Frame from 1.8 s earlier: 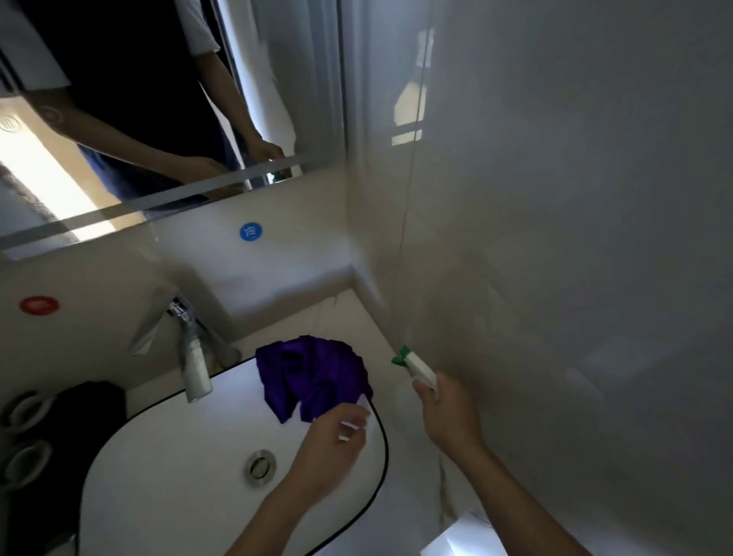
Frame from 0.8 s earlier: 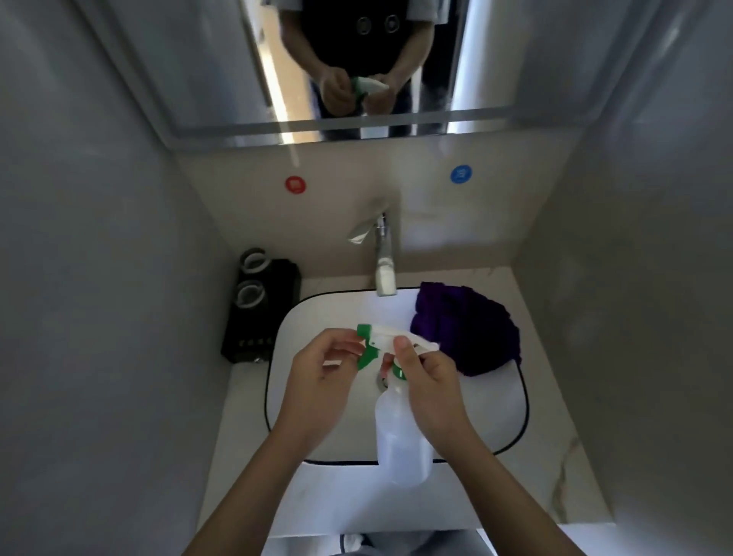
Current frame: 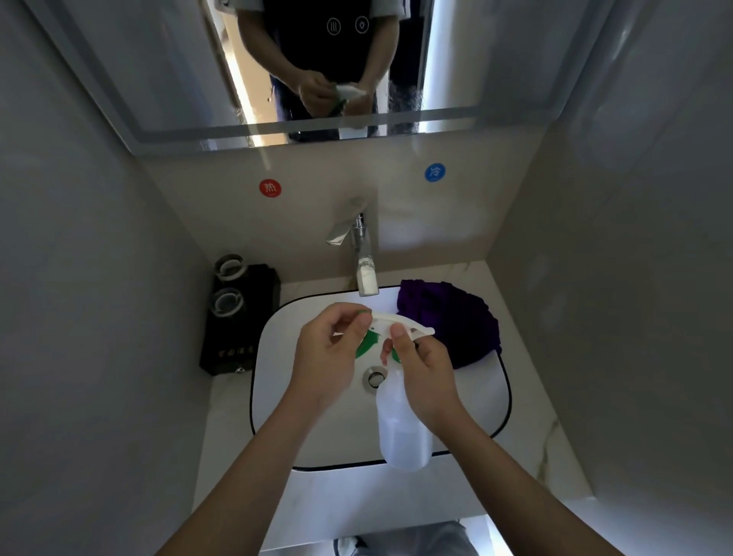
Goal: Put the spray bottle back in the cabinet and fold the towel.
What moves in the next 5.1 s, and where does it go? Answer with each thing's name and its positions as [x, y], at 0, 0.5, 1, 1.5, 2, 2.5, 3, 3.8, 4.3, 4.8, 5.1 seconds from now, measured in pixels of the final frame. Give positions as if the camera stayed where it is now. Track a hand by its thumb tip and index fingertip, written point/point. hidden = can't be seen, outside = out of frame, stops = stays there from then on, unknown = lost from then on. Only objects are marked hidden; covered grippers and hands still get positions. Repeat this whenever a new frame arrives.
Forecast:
white spray bottle with green trigger: [402, 401] [405, 400] [404, 407] [404, 405] [402, 402] [400, 404] [400, 404] [399, 402] [399, 403] [399, 404] [418, 426]
left hand: [361, 317]/[371, 318] [371, 318]/[381, 308] [365, 319]/[376, 316] [367, 307]/[375, 324] [373, 306]/[377, 314] [369, 308]/[378, 313] [366, 303]/[370, 306] [357, 303]/[371, 310] [361, 308]/[374, 309] [360, 314]/[371, 314] [376, 336]/[394, 335]
right hand: [395, 325]/[384, 360] [404, 326]/[389, 357] [399, 323]/[387, 362] [401, 322]/[389, 360] [395, 319]/[383, 356] [393, 321]/[383, 358] [392, 321]/[382, 356] [390, 320]/[382, 356] [392, 322]/[383, 358] [393, 325]/[383, 363] [413, 347]/[398, 386]

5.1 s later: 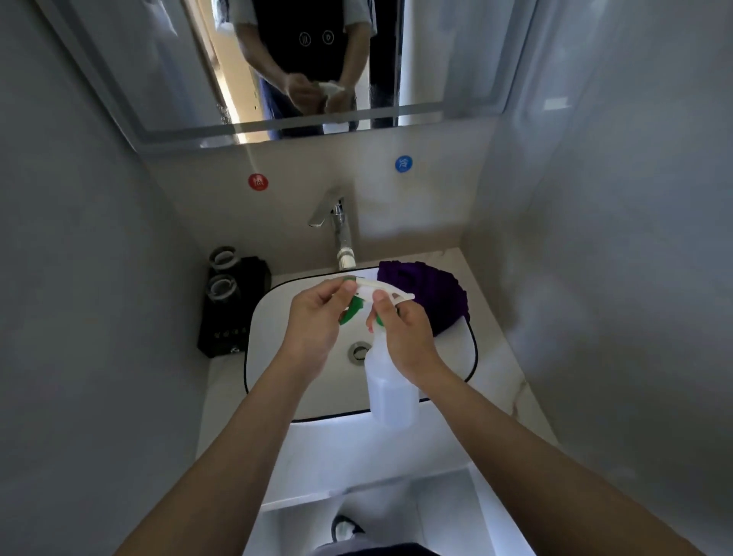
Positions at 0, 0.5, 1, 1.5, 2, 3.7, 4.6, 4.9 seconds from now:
white spray bottle with green trigger: [388, 365] [517, 515] outside outside [417, 554] [420, 436] hidden hidden
left hand: [348, 286]/[363, 284] [502, 427]/[503, 427] outside outside outside/[392, 539] [418, 458]/[405, 435] [507, 480]/[502, 459] [427, 428]/[423, 405]
right hand: [378, 290]/[369, 328] [571, 421]/[540, 446] outside outside [461, 542]/[449, 545] [437, 463]/[441, 454] [521, 498]/[516, 488] [490, 450]/[487, 441]

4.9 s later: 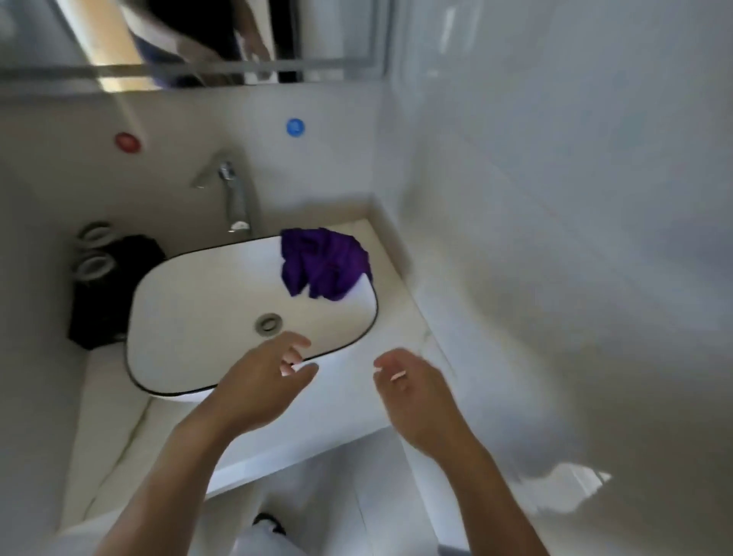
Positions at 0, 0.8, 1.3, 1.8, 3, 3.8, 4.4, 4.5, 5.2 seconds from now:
purple towel: [324, 261] [320, 256] [322, 251] [286, 252] [210, 288] [203, 238] [215, 299] [220, 295] [214, 275]
left hand: [315, 364]/[312, 345] [309, 280]/[306, 276] [314, 282]/[309, 284] [231, 228]/[231, 241] [169, 285]/[183, 311] [138, 231]/[158, 215] [87, 265]/[104, 253] [85, 262]/[103, 248] [24, 237]/[57, 222]
right hand: [375, 374]/[373, 367] [331, 294]/[328, 289] [336, 283]/[326, 275] [292, 276]/[294, 256] [183, 233]/[172, 222] [219, 206]/[217, 169] [304, 251]/[304, 244] [319, 257]/[318, 252] [330, 257]/[331, 212]

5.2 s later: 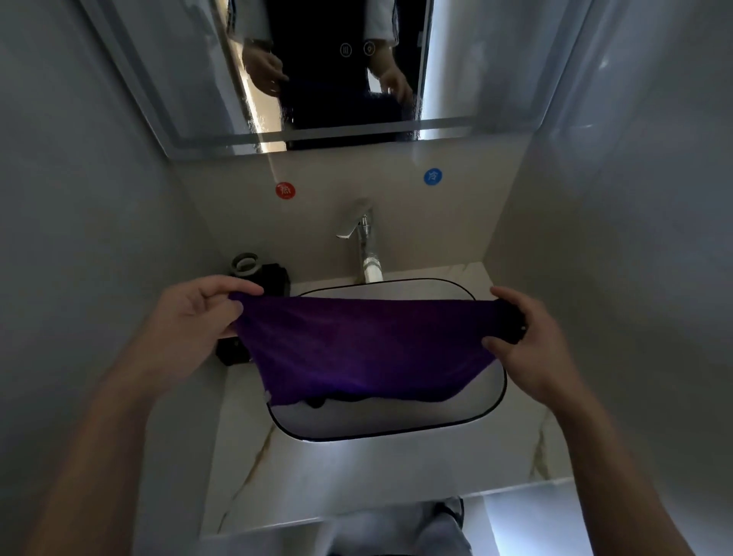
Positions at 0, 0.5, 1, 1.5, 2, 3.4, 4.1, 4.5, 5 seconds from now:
purple towel: [372, 347] [366, 330] [391, 341] [380, 356] [383, 362] [377, 401] [370, 399] [350, 364] [356, 294]
left hand: [235, 305]/[262, 295] [202, 264]/[219, 268] [232, 290]/[241, 283] [251, 337]/[262, 332] [281, 337]/[280, 325] [272, 369]/[268, 350] [276, 344]/[271, 334] [252, 305]/[240, 294] [216, 205]/[227, 184]
right hand: [485, 339]/[489, 291] [524, 272]/[520, 269] [508, 270]/[515, 277] [492, 314]/[493, 324] [494, 322]/[494, 333] [465, 429]/[463, 434] [450, 459]/[447, 464] [475, 347]/[478, 337] [507, 249]/[485, 249]

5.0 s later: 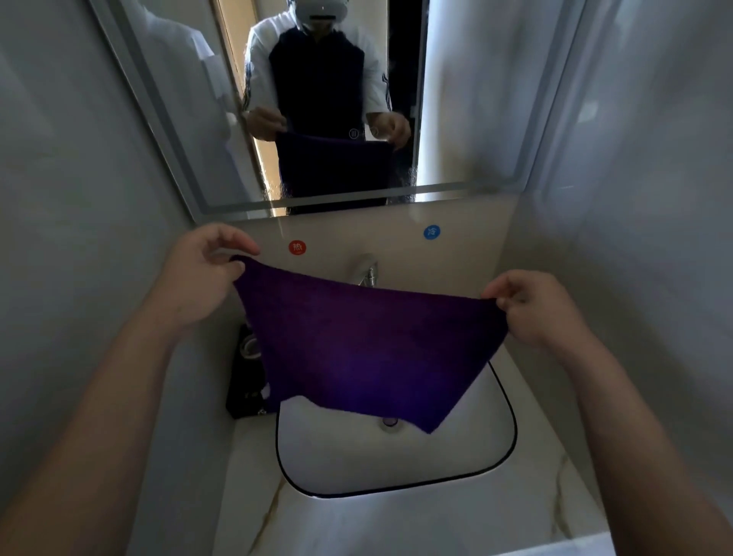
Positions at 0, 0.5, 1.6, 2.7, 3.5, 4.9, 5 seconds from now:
purple towel: [369, 344] [364, 333] [396, 343] [357, 347] [342, 377] [352, 345] [343, 352]
left hand: [244, 267]/[256, 249] [261, 248]/[266, 242] [410, 285]/[397, 270] [302, 284]/[321, 283] [246, 295]/[255, 283] [307, 343]/[304, 299] [302, 344]/[303, 307]
right hand: [504, 300]/[484, 300] [494, 302]/[481, 302] [410, 303]/[403, 263] [419, 315]/[400, 314] [379, 367]/[376, 375] [406, 319]/[414, 318] [389, 341]/[407, 307]

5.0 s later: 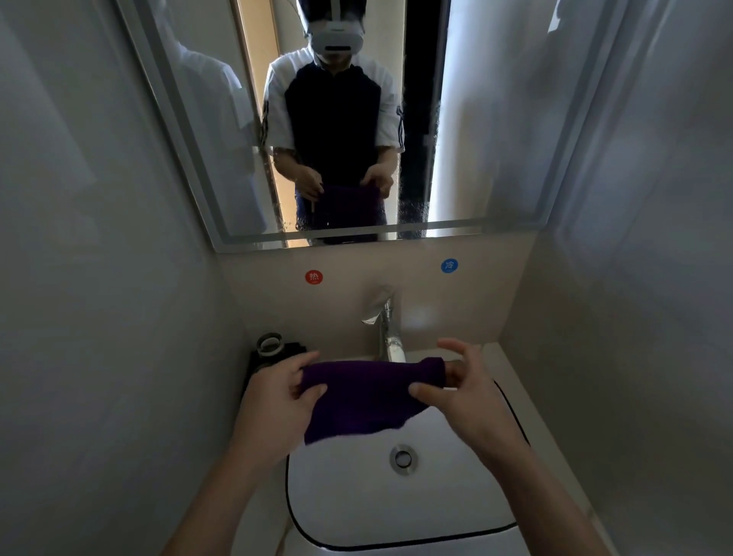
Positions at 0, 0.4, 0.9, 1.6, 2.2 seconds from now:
purple towel: [364, 397] [376, 374] [352, 475] outside [256, 555]
left hand: [321, 386]/[325, 348] [328, 352]/[322, 340] [326, 463]/[325, 434] [221, 538]/[220, 510] outside
right hand: [413, 387]/[431, 350] [438, 353]/[436, 341] [383, 441]/[372, 437] outside/[236, 554] outside

